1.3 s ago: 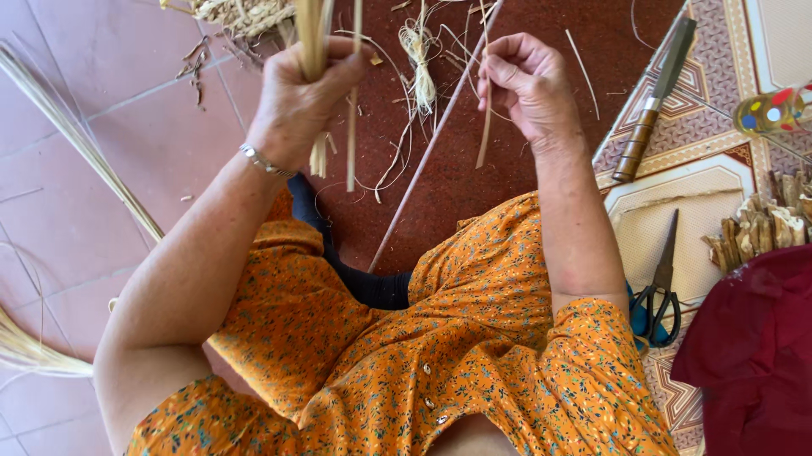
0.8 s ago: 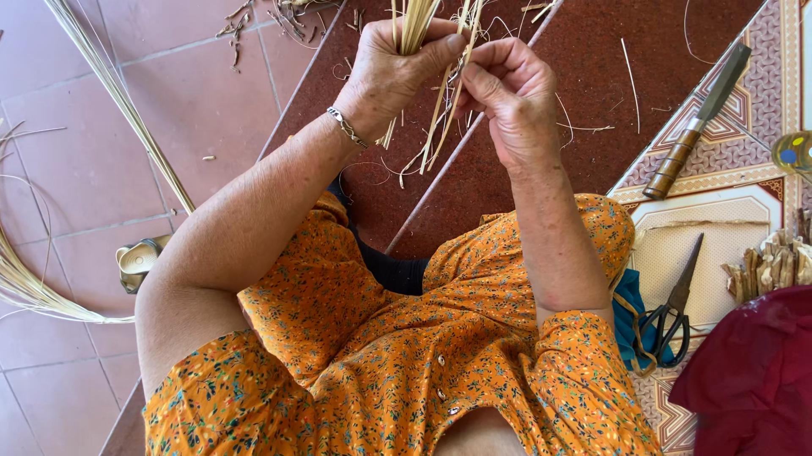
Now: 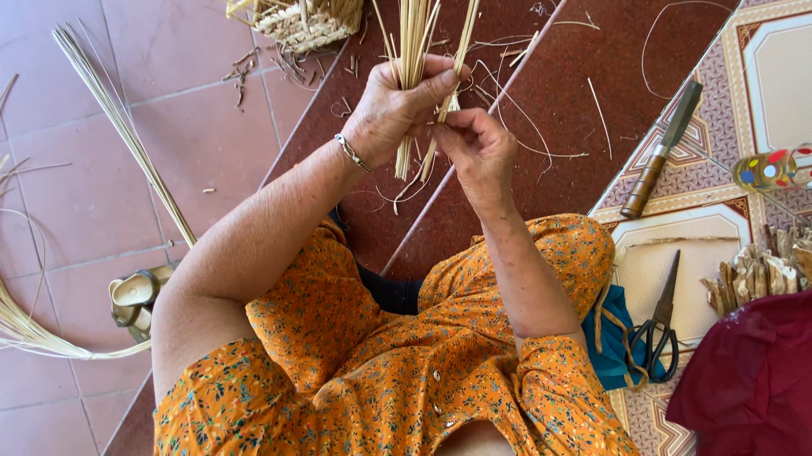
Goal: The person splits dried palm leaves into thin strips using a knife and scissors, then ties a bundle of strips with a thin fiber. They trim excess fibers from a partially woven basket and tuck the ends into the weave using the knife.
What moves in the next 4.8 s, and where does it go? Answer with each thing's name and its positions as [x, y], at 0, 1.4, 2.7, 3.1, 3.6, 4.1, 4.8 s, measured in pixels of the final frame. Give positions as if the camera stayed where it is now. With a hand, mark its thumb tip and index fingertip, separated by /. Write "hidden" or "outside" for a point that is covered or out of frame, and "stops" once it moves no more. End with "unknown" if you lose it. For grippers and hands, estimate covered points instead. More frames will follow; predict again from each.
bundle of thin palm strips: [414, 44] [331, 15] outside outside outside outside [271, 38]
black-handled scissors: [661, 319] [661, 319] [619, 301] [637, 228] [554, 208] [602, 177] [654, 301]
left hand: [452, 77]/[461, 77] [351, 106]/[361, 112] [388, 114]/[395, 116] [391, 124]/[398, 124] [315, 73]/[320, 74] [291, 92]/[301, 91] [318, 66]/[313, 72]
right hand: [440, 128]/[443, 123] [614, 316]/[619, 323] [646, 358]/[603, 279] [660, 283]/[610, 199] [577, 244]/[528, 186] [622, 211]/[567, 158] [630, 311]/[666, 307]

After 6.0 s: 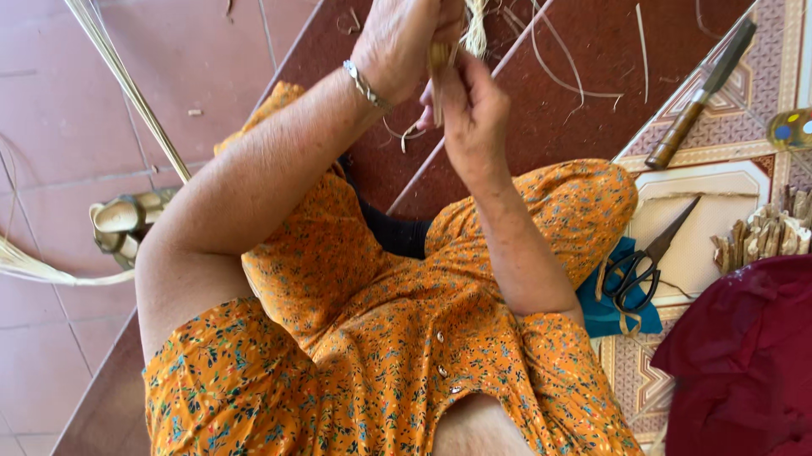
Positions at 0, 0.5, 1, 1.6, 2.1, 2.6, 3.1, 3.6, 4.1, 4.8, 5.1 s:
bundle of thin palm strips: [440, 57] [478, 35] [422, 16] [345, 25] outside outside outside outside outside outside outside
thin tying fiber: [561, 48] [561, 48] [561, 48] [561, 48] [561, 48] [561, 48] [536, 8] [502, 70] [495, 32] [491, 13] outside
right hand: [443, 70]/[432, 54] [481, 46]/[462, 41] [434, 72]/[420, 58] [449, 47]/[378, 41] [467, 58]/[474, 54] [531, 81]/[531, 80] [524, 24]/[541, 7] [511, 88]/[512, 83] [496, 62]/[497, 63] [484, 39]/[482, 35] [492, 38]/[495, 31]

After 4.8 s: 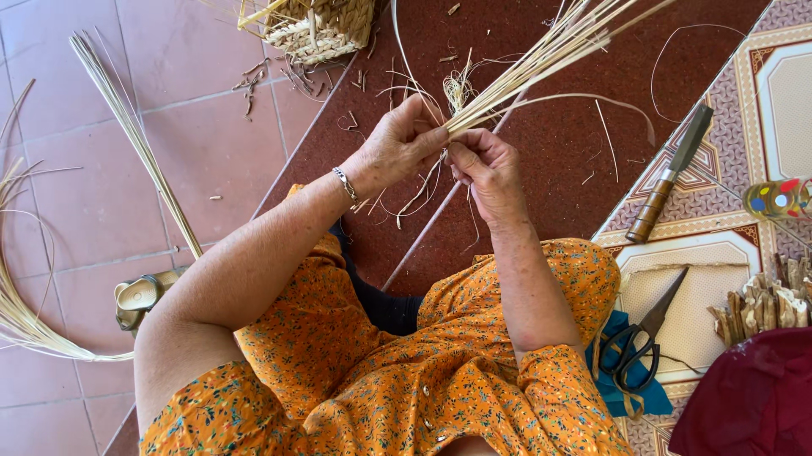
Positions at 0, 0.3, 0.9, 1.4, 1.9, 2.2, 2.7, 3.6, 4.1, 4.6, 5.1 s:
bundle of thin palm strips: [514, 82] [513, 77] [505, 169] [502, 54] [504, 68] [525, 71] [548, 93] [525, 117] [501, 127] [490, 129] [494, 100]
thin tying fiber: [445, 142] [441, 137] [441, 159] [424, 116] [424, 121] [423, 125] [451, 135] [456, 164] [452, 166] [443, 167] [451, 168]
left hand: [446, 134]/[439, 129] [437, 129]/[428, 130] [437, 174]/[451, 159] [432, 110]/[433, 116] [440, 123]/[436, 114] [455, 125]/[442, 120] [460, 135]/[455, 140] [463, 179]/[459, 171] [437, 158]/[439, 148] [441, 144]/[434, 143] [436, 161]/[431, 159]
right hand: [454, 147]/[452, 143] [456, 152]/[458, 146] [455, 151]/[456, 143] [475, 116]/[481, 115] [457, 142]/[457, 149] [474, 132]/[454, 145] [476, 136]/[469, 127] [481, 144]/[491, 128] [466, 158]/[481, 130] [457, 162]/[466, 140] [452, 165]/[455, 139]

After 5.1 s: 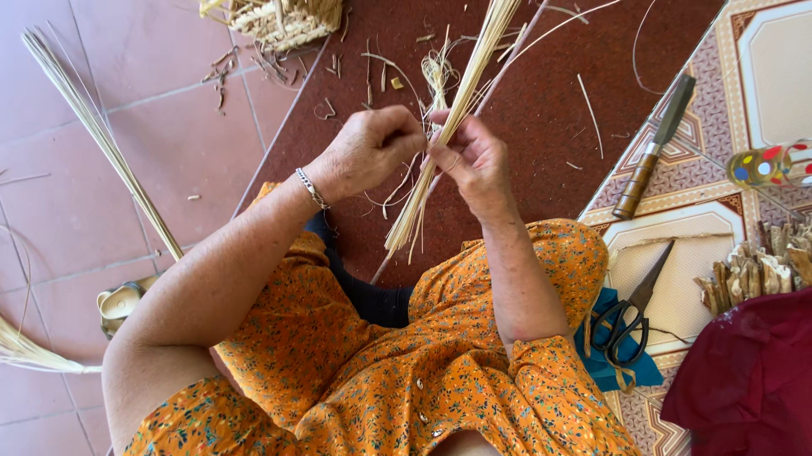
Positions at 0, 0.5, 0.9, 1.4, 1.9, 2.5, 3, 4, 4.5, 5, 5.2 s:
bundle of thin palm strips: [472, 76] [474, 84] [469, 89] [465, 91] [473, 97] [545, 156] [446, 54] outside [555, 101] [420, 183] [418, 178]
thin tying fiber: [429, 149] [434, 151] [430, 159] [427, 155] [428, 144] [484, 186] [421, 107] outside [467, 152] [371, 226] [374, 193]
left hand: [416, 144]/[411, 143] [419, 145]/[412, 147] [418, 163]/[412, 161] [418, 166]/[412, 167] [419, 141]/[406, 150] [464, 200]/[474, 194] [414, 133]/[416, 114] outside [441, 156]/[455, 137] [361, 231]/[365, 229] [364, 193]/[368, 190]
right hand: [433, 147]/[434, 120] [437, 144]/[435, 114] [437, 141]/[436, 114] [430, 146]/[429, 120] [435, 144]/[433, 122] [596, 173]/[589, 169] [528, 139]/[526, 138] [547, 137]/[549, 128] [555, 127]/[553, 124] [577, 117]/[574, 117] [575, 112]/[572, 114]

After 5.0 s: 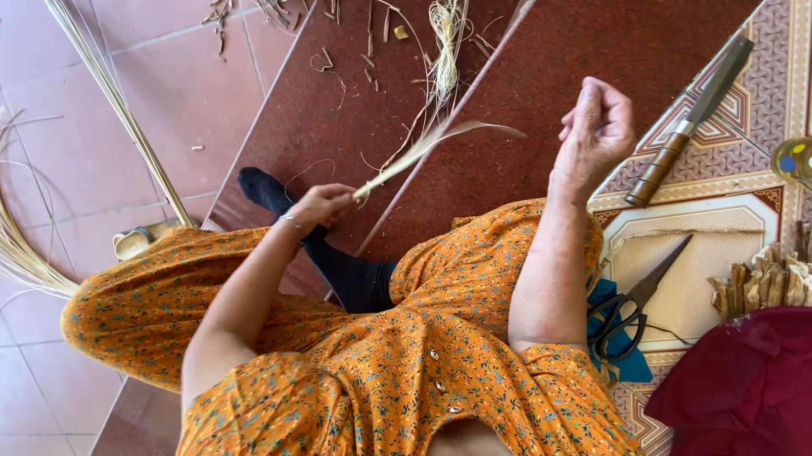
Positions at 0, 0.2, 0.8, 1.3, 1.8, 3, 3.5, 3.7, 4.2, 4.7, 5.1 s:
bundle of thin palm strips: [419, 149] [419, 143] [382, 45] [418, 70] [385, 49] [399, 49] stops
thin tying fiber: [364, 193] [370, 157] [352, 84] [350, 110] [369, 72] [383, 86] stops
left hand: [353, 197]/[359, 195] [360, 156]/[364, 153] [351, 97]/[350, 94] [338, 115]/[335, 107] [368, 81]/[360, 73] unknown
right hand: [590, 86]/[587, 86] [589, 80]/[586, 81] [582, 82]/[580, 82] [578, 88]/[576, 88] [570, 94]/[567, 93] [549, 105]/[547, 102] [542, 108]/[541, 105] [539, 108]/[539, 106] [537, 105]/[535, 103] [532, 106]/[530, 105] [529, 107]/[527, 104]

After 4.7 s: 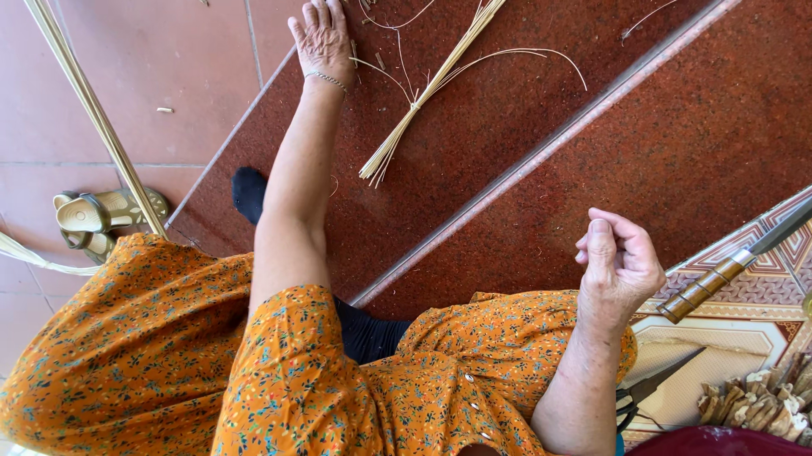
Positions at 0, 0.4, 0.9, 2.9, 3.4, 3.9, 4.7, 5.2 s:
bundle of thin palm strips: [444, 70] [444, 70] [460, 9] [649, 7] [651, 36] [387, 119] [439, 63] [517, 12]
thin tying fiber: [415, 105] [415, 105] [427, 60] [576, 101] [607, 122] [468, 182] [499, 112] hidden
right hand: [599, 220]/[596, 216] [596, 222]/[594, 216] [586, 223]/[586, 216] [558, 123]/[548, 111] [602, 144]/[610, 125] [491, 195]/[483, 178] [519, 92]/[512, 84] [477, 116]/[481, 93]

